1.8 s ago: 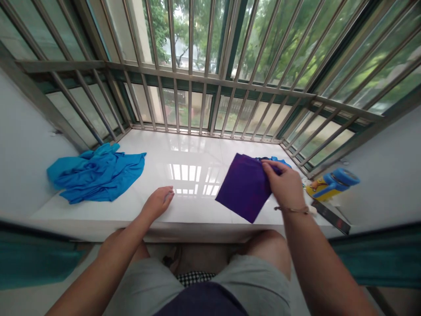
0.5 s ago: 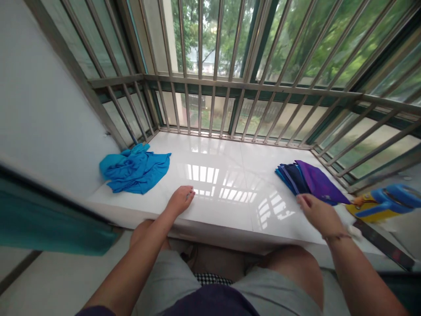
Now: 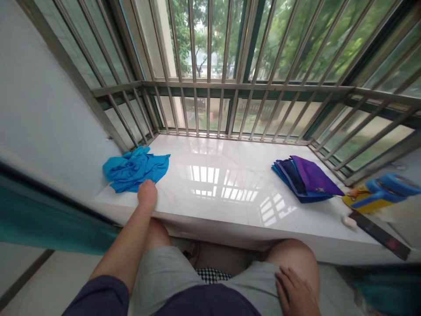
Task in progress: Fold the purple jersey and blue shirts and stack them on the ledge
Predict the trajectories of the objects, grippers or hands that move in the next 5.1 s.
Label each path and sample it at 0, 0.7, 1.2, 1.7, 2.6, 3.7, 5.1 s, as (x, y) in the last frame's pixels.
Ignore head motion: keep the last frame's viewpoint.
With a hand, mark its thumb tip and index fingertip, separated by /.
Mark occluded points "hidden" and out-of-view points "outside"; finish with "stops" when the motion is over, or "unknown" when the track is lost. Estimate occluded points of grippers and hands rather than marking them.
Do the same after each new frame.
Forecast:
blue T-shirt with white print: (143, 172) (211, 201) (213, 202) (209, 203) (215, 205) (224, 253) (225, 211)
left hand: (155, 183)/(155, 184) (210, 234)/(214, 212) (183, 217)/(187, 213) (165, 198)/(166, 196) (207, 234)/(216, 226) (231, 241)/(225, 242) (170, 163)/(156, 167)
right hand: (278, 283)/(274, 276) (228, 232)/(222, 221) (236, 219)/(236, 211) (246, 216)/(250, 206) (257, 225)/(247, 218) (241, 235)/(230, 211) (311, 174)/(315, 172)

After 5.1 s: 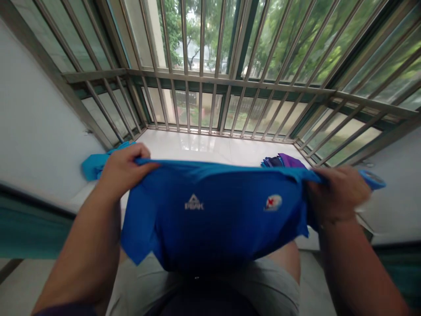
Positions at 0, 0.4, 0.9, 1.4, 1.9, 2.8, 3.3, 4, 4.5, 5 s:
blue T-shirt with white print: (220, 211) (221, 191) (217, 186) (217, 186) (212, 194) (214, 181) stops
left hand: (160, 159)/(144, 163) (193, 132)/(191, 124) (208, 191)/(203, 178) (196, 205)/(193, 189) (223, 179)/(221, 174) (234, 170)/(239, 168) (238, 176)/(235, 173) (233, 172)/(232, 168) (233, 171)/(231, 167) (237, 174)/(236, 176)
right hand: (300, 170)/(303, 168) (243, 139)/(245, 134) (230, 192)/(233, 184) (220, 212)/(225, 199) (254, 175)/(262, 175) (243, 180)/(241, 174) (252, 189)/(255, 185) (257, 190)/(254, 188) (250, 195)/(248, 194) (241, 193)/(246, 182)

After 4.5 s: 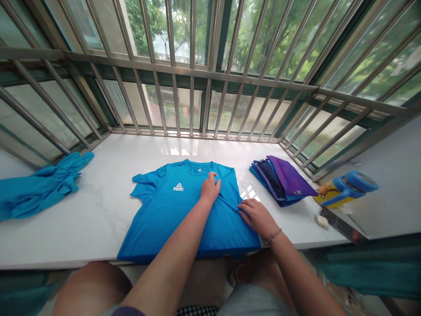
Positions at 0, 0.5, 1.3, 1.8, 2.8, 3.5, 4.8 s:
blue T-shirt with white print: (191, 206) (191, 206) (194, 212) (191, 219) (197, 214) (194, 214) (192, 214)
left hand: (219, 181)/(217, 176) (223, 184)/(223, 185) (143, 189)/(130, 197) (163, 204)/(164, 196) (141, 201)/(142, 203) (141, 202)/(150, 197) (141, 202)/(147, 201)
right hand: (240, 211)/(237, 209) (230, 207)/(235, 192) (230, 205)/(234, 191) (230, 205)/(235, 191) (173, 182)/(173, 186) (165, 196)/(169, 190) (176, 174)/(179, 166)

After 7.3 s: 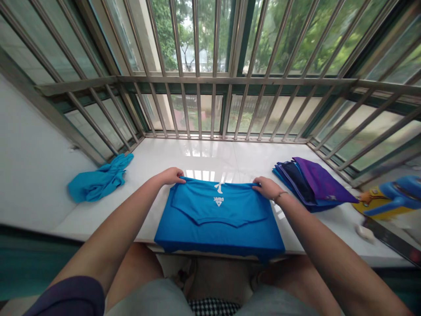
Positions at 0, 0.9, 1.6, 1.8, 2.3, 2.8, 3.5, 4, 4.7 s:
blue T-shirt with white print: (219, 215) (220, 220) (220, 209) (220, 195) (223, 206) (222, 204) (227, 182) (227, 212) (243, 211)
left hand: (186, 184)/(182, 182) (166, 228)/(172, 224) (188, 181)/(186, 181) (188, 169)/(187, 169) (175, 225)/(178, 223) (199, 200)/(198, 188) (178, 190)/(181, 190) (179, 223)/(181, 214) (180, 201)/(182, 198)
right hand: (253, 187)/(254, 186) (269, 237)/(265, 233) (255, 184)/(254, 185) (258, 173)/(257, 173) (275, 224)/(268, 220) (241, 198)/(241, 187) (281, 193)/(275, 188) (283, 219)/(283, 218) (291, 199)/(299, 196)

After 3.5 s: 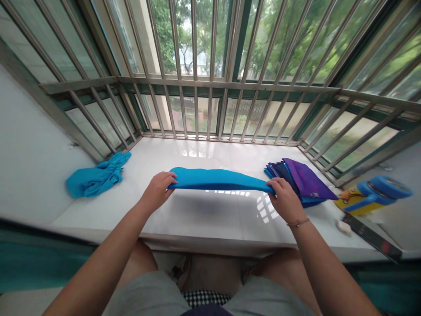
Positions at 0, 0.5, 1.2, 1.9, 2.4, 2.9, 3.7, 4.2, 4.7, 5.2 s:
blue T-shirt with white print: (220, 180) (221, 209) (236, 208) (215, 206) (216, 215) (286, 205) (314, 185) stops
turquoise shirt with green logo: (97, 178) (97, 178) (97, 178) (97, 178) (97, 178) (97, 178) (97, 178) (97, 178) (103, 176) (186, 205)
left hand: (174, 187)/(177, 186) (174, 218)/(176, 210) (176, 198)/(178, 195) (177, 199)/(179, 198) (177, 198)/(178, 197) (177, 197)/(177, 198) (176, 197)/(177, 198) (159, 192)/(159, 185) (123, 188)/(124, 185) (214, 241)/(226, 232)
right hand: (270, 191)/(264, 185) (272, 215)/(272, 214) (279, 196)/(287, 194) (185, 212)/(189, 202) (191, 222)/(189, 220) (322, 184)/(316, 189) (254, 183)/(254, 177) (235, 222)/(235, 211) (236, 222)/(234, 210) (221, 219)/(224, 211)

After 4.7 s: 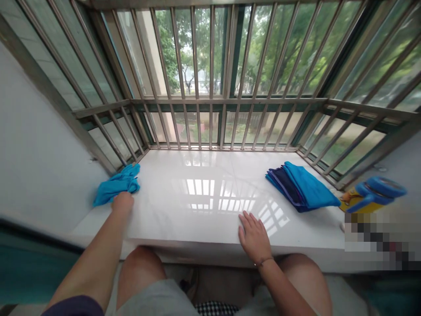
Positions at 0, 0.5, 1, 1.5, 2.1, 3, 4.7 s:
turquoise shirt with green logo: (118, 186) (195, 210) (207, 237) (237, 283) (226, 272) (217, 222) hidden
left hand: (135, 196)/(135, 194) (221, 245)/(232, 236) (211, 270)/(206, 273) (229, 264)/(228, 263) (166, 252)/(174, 244) (172, 161)/(169, 158) (227, 197)/(225, 188)
right hand: (242, 228)/(239, 216) (227, 224)/(230, 217) (234, 213)/(231, 215) (254, 241)/(249, 240) (284, 269)/(272, 257) (256, 161)/(260, 162) unknown

